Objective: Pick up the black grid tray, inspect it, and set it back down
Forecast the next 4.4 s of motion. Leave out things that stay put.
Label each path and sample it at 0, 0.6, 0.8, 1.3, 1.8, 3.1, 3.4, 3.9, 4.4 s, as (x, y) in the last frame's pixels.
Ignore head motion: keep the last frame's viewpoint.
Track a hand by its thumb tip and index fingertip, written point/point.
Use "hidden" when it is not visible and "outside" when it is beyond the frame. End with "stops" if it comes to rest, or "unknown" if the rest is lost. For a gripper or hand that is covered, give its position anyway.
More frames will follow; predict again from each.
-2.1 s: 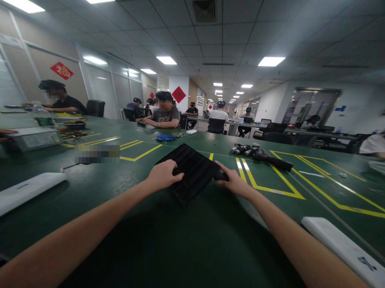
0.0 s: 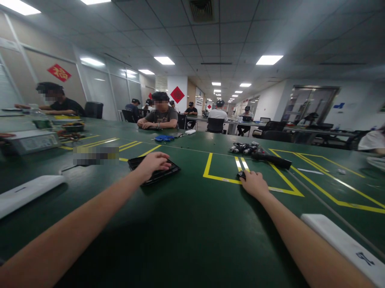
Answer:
black grid tray: (154, 168) (154, 168) (154, 168) (199, 178) (205, 186) stops
small black plastic bracket: (244, 177) (243, 176) (242, 176) (215, 180) hidden hidden hidden hidden hidden
left hand: (166, 161)/(169, 160) (153, 169)/(145, 171) (153, 169)/(146, 171) (193, 177)/(189, 175) (198, 189)/(194, 181) (188, 189)/(192, 190) (189, 185)/(192, 187) (190, 188)/(194, 181) (189, 180)/(189, 179)
right hand: (241, 177)/(243, 174) (241, 177)/(243, 174) (240, 177)/(242, 173) (203, 186)/(200, 177) (201, 192)/(194, 181) unknown

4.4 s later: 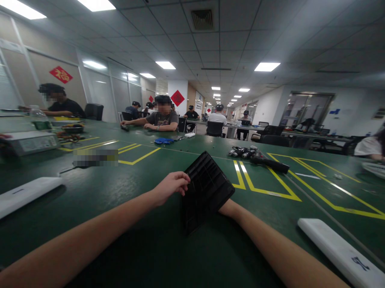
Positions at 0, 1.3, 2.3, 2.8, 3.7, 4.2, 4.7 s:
black grid tray: (205, 190) hidden (141, 169) (141, 169) (145, 168) (199, 178) (209, 190)
small black plastic bracket: hidden (238, 180) (236, 180) (237, 181) (241, 181) (212, 185) hidden
right hand: (201, 198)/(192, 185) (235, 182)/(238, 170) (233, 178)/(237, 175) (235, 179)/(239, 179) (237, 181)/(240, 178) (205, 191)/(202, 180) (204, 197)/(197, 191)

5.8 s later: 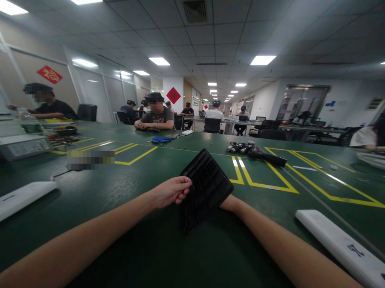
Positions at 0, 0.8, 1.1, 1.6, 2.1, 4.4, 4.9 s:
black grid tray: (203, 187) (202, 187) (203, 186) (202, 188) (136, 166) (137, 168) (196, 176)
small black plastic bracket: hidden hidden hidden hidden (241, 173) (240, 175) (213, 183)
left hand: (193, 186)/(190, 185) (190, 185)/(189, 187) (184, 177)/(182, 177) (190, 191)/(188, 184) (147, 165)/(136, 169) (141, 169)/(131, 170) (189, 177)/(183, 177)
right hand: (201, 195)/(192, 188) (202, 195)/(193, 187) (200, 195)/(192, 182) (201, 196)/(193, 185) (240, 175)/(243, 166) (240, 176)/(242, 171) (203, 188)/(201, 174)

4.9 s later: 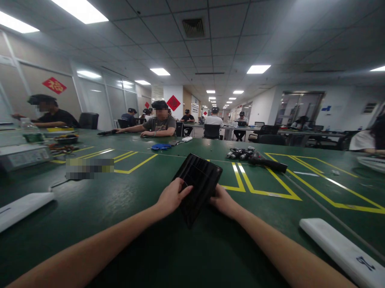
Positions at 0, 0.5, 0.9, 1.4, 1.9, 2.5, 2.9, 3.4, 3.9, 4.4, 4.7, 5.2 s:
black grid tray: (197, 186) (203, 199) (203, 198) (202, 199) (201, 198) (200, 200) (201, 199) (199, 199) (199, 200) (198, 198) (155, 171) (134, 178)
small black plastic bracket: (214, 193) hidden hidden hidden hidden hidden hidden hidden hidden hidden (227, 180) (247, 186)
left hand: (189, 186)/(184, 187) (195, 200)/(191, 193) (177, 192)/(178, 188) (184, 194)/(186, 193) (189, 195)/(186, 198) (186, 197)/(188, 198) (188, 195)/(186, 199) (186, 198)/(187, 197) (183, 194)/(181, 192) (188, 199)/(184, 191) (156, 174)/(147, 178) (157, 175)/(160, 177)
right hand: (203, 198)/(201, 183) (201, 206)/(194, 196) (199, 205)/(191, 193) (198, 205)/(189, 194) (198, 205)/(190, 198) (198, 207)/(188, 196) (198, 206)/(189, 197) (197, 207)/(189, 198) (197, 207)/(187, 196) (196, 206)/(188, 195) (225, 185)/(224, 166) (223, 185)/(223, 171)

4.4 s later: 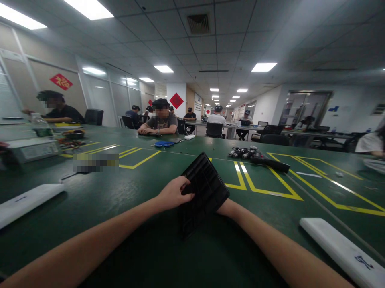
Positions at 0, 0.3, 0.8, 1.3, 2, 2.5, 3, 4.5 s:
black grid tray: (202, 191) (161, 166) (142, 171) (145, 173) (145, 173) (147, 173) (146, 172) (203, 191)
small black plastic bracket: hidden (230, 176) (250, 183) (250, 183) (237, 180) (236, 180) (236, 181) hidden
left hand: (192, 193)/(188, 185) (161, 168)/(153, 172) (163, 170)/(165, 171) (195, 205)/(196, 203) (183, 193)/(185, 197) (142, 162)/(138, 165) (145, 174)/(138, 176) unknown
right hand: (200, 199)/(192, 189) (228, 181)/(227, 163) (226, 181)/(226, 168) (221, 182)/(219, 175) (236, 182)/(236, 177) (236, 182)/(236, 177) (235, 182)/(235, 177) (199, 200)/(190, 185)

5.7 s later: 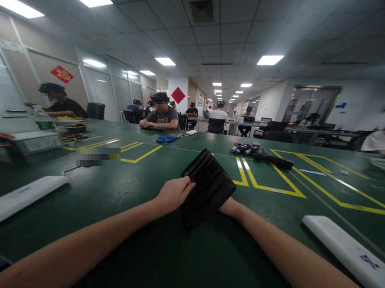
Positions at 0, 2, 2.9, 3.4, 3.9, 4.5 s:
black grid tray: (205, 187) (140, 164) (145, 166) (145, 166) (147, 167) (183, 163)
small black plastic bracket: hidden (243, 173) (244, 176) (244, 176) (243, 176) (219, 174)
left hand: (193, 185)/(189, 192) (149, 160)/(151, 159) (193, 191)/(198, 187) (175, 178)/(179, 179) (143, 158)/(137, 162) (177, 167)/(172, 167)
right hand: (202, 195)/(194, 187) (238, 173)/(241, 161) (244, 175)/(246, 175) (243, 175)/(246, 174) (243, 175)/(246, 174) (218, 180)/(217, 171)

